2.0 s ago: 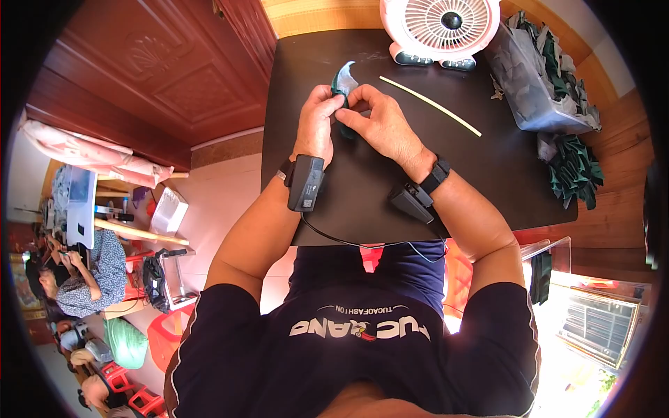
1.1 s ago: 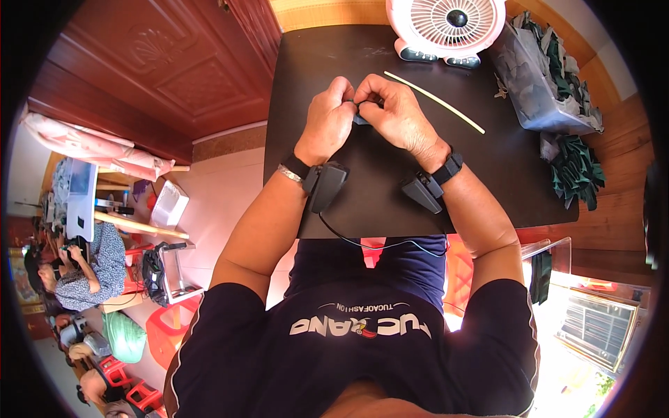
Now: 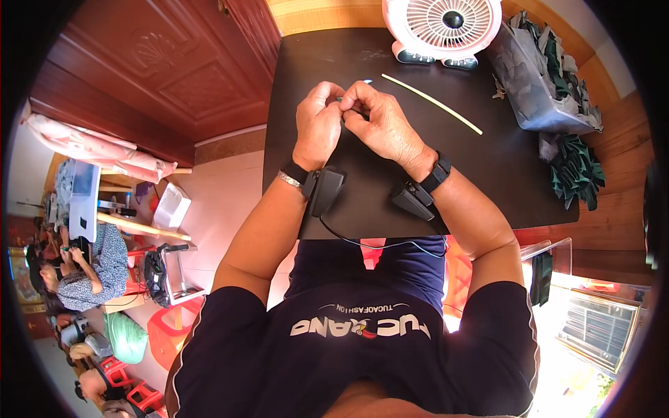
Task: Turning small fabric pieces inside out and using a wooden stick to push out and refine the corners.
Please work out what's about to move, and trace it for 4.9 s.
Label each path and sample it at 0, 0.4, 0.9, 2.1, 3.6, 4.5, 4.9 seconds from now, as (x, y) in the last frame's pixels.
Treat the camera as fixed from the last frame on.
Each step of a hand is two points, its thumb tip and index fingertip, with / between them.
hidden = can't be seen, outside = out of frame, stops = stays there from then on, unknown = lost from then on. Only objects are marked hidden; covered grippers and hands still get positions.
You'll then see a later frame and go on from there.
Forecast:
dark green velvet fabric piece: (344, 109) (345, 111) (357, 103) (346, 103) (359, 99) (365, 115) (376, 110)
left hand: (338, 103)/(342, 98) (332, 106)/(341, 102) (345, 103)/(353, 100) (334, 100)/(333, 95) (348, 95)/(351, 97) (364, 113)/(378, 118) (366, 111)/(378, 120)
right hand: (348, 114)/(349, 108) (356, 112)/(357, 102) (368, 100)/(367, 90) (347, 116)/(349, 109) (365, 100)/(359, 90) stops

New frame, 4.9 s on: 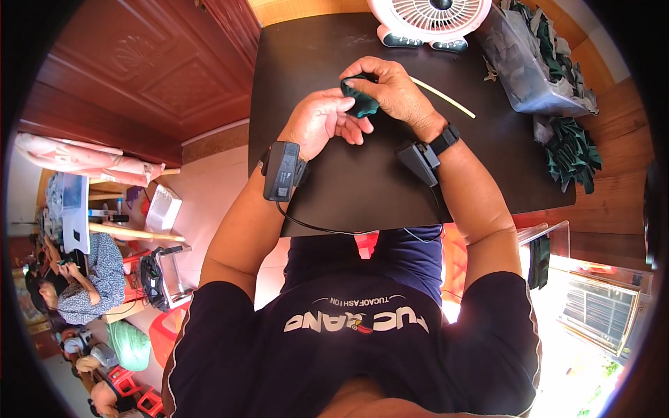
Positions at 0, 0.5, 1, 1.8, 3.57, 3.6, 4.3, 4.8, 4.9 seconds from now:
dark green velvet fabric piece: (361, 97) (314, 79) (318, 77) (316, 78) (319, 71) (319, 71) (318, 71) (396, 46) (393, 49)
left hand: (350, 99)/(364, 107) (306, 71)/(330, 78) (316, 72)/(326, 82) (319, 81)/(323, 81) (323, 77)/(323, 84) (321, 77)/(321, 84) (325, 78)/(327, 88) (308, 78)/(314, 78) (304, 76)/(311, 72)
right hand: (348, 85)/(344, 81) (351, 68)/(351, 64) (345, 83)/(344, 82) (336, 89)/(337, 88) (349, 69)/(347, 73) (350, 69)/(347, 73) (345, 77)/(344, 75) (409, 38)/(402, 38) (400, 39)/(390, 40)

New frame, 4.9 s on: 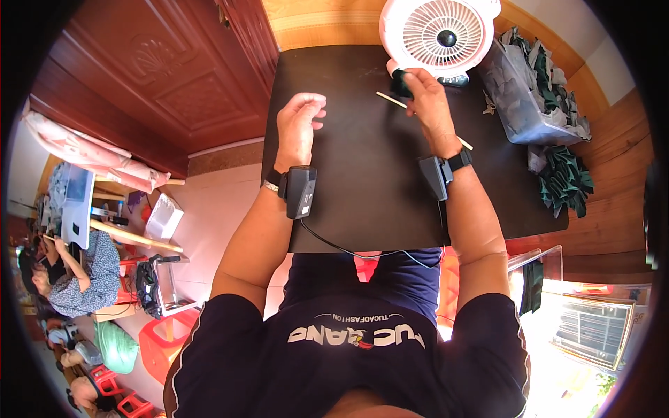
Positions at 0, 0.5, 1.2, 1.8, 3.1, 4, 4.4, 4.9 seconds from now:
dark green velvet fabric piece: (401, 84) (357, 127) (345, 129) (296, 108) (285, 114) (271, 115) (307, 106) (329, 93)
thin pale wooden stick: (423, 117) (423, 117) (423, 117) (412, 109) (331, 128) (331, 135) (337, 121) (354, 101)
left hand: (319, 104)/(326, 101) (352, 130)/(360, 103) (349, 121)/(355, 115) (281, 85)/(304, 80) (261, 96)/(291, 85) (244, 99)/(279, 83) (293, 93)/(317, 80) (283, 98)/(280, 72)
right hand: (408, 75)/(399, 75) (359, 124)/(350, 109) (361, 106)/(362, 99) (414, 108)/(420, 102) (343, 133)/(342, 129) (341, 137)/(340, 134) (343, 129)/(339, 121) (363, 109)/(358, 99)

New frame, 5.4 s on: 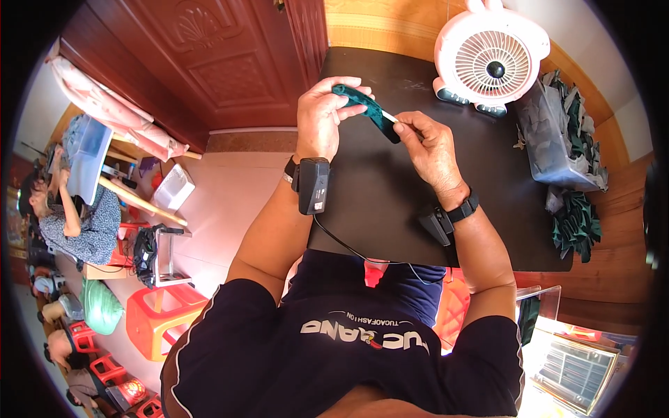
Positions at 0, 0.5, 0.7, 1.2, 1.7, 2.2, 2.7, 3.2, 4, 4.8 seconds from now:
dark green velvet fabric piece: (370, 109) (366, 108) (370, 109) (369, 111) (374, 112) (373, 112) (373, 115) (375, 117) (373, 124) (371, 109)
thin pale wooden stick: (392, 118) (389, 118) (393, 117) (387, 120) (395, 121) (393, 120) (394, 120) (396, 121) (389, 125) (415, 132)
left hand: (343, 98)/(358, 83) (335, 92)/(353, 83) (338, 95)/(357, 83) (341, 94)/(358, 86) (352, 98)/(369, 89) (349, 98)/(365, 91) (345, 84)/(367, 89) (345, 84)/(361, 94) (349, 88)/(354, 92) (327, 78)/(366, 83)

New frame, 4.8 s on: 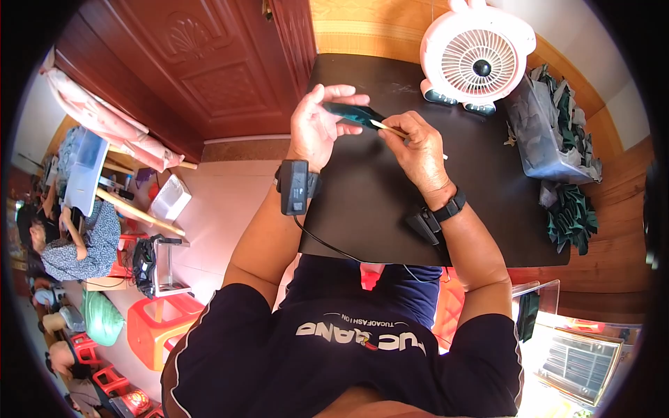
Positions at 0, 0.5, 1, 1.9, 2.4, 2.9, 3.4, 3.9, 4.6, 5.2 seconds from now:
dark green velvet fabric piece: (358, 114) (363, 105) (354, 148) (330, 137) (334, 140) (340, 139) (346, 133) (346, 130) (346, 142) (346, 142)
thin pale wooden stick: (402, 135) (387, 117) (379, 147) (366, 142) (364, 144) (368, 141) (371, 136) (371, 135) (368, 148) (368, 149)
left hand: (313, 86)/(352, 89) (338, 103)/(350, 94) (336, 114)/(345, 104) (310, 94)/(315, 106) (322, 100)/(323, 110) (330, 104)/(330, 113) (328, 105)/(335, 102) (318, 114)/(325, 81) (317, 110)/(332, 104) (315, 112)/(331, 107)
right hand: (384, 130)/(389, 126) (389, 121)/(385, 121) (381, 138)/(375, 153) (364, 153)/(362, 148) (361, 153)/(360, 148) (364, 151)/(363, 146) (369, 143)/(365, 140) (371, 137)/(363, 142) (370, 147)/(367, 157) (369, 144)/(367, 155)

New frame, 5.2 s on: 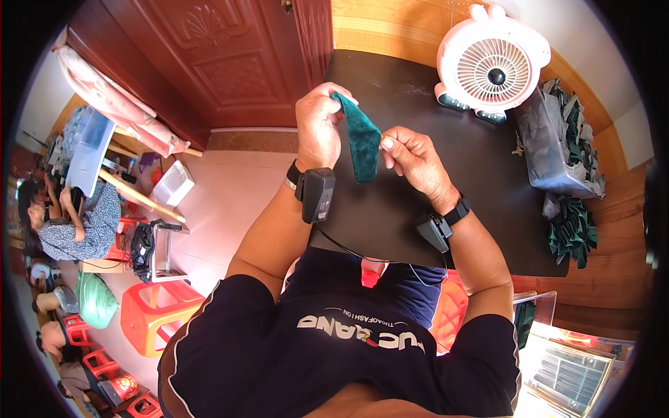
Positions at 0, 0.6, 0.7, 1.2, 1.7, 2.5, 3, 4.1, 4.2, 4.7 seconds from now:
dark green velvet fabric piece: (361, 137) (338, 120) (359, 118) (373, 99) (360, 116) (367, 109) (367, 109) (363, 119) stops
thin pale wooden stick: (382, 146) (378, 130) (378, 128) (393, 124) (388, 130) (388, 125) (387, 125) (384, 129) stops
left hand: (333, 104)/(349, 101) (383, 150)/(387, 155) (396, 163)/(397, 169) (333, 95)/(337, 68) (346, 97)/(364, 79) (355, 96)/(371, 83) (361, 97)/(376, 88) (329, 97)/(341, 93) (323, 96)/(337, 93) (333, 96)/(346, 98)
right hand: (383, 141)/(380, 152) (388, 149)/(386, 146) (388, 144)/(387, 142) (393, 129)/(391, 131) (385, 137)/(383, 139) (387, 132)/(384, 138) (387, 132)/(383, 136) (387, 139)/(387, 139) (385, 140)/(385, 140) (384, 139)/(381, 143)

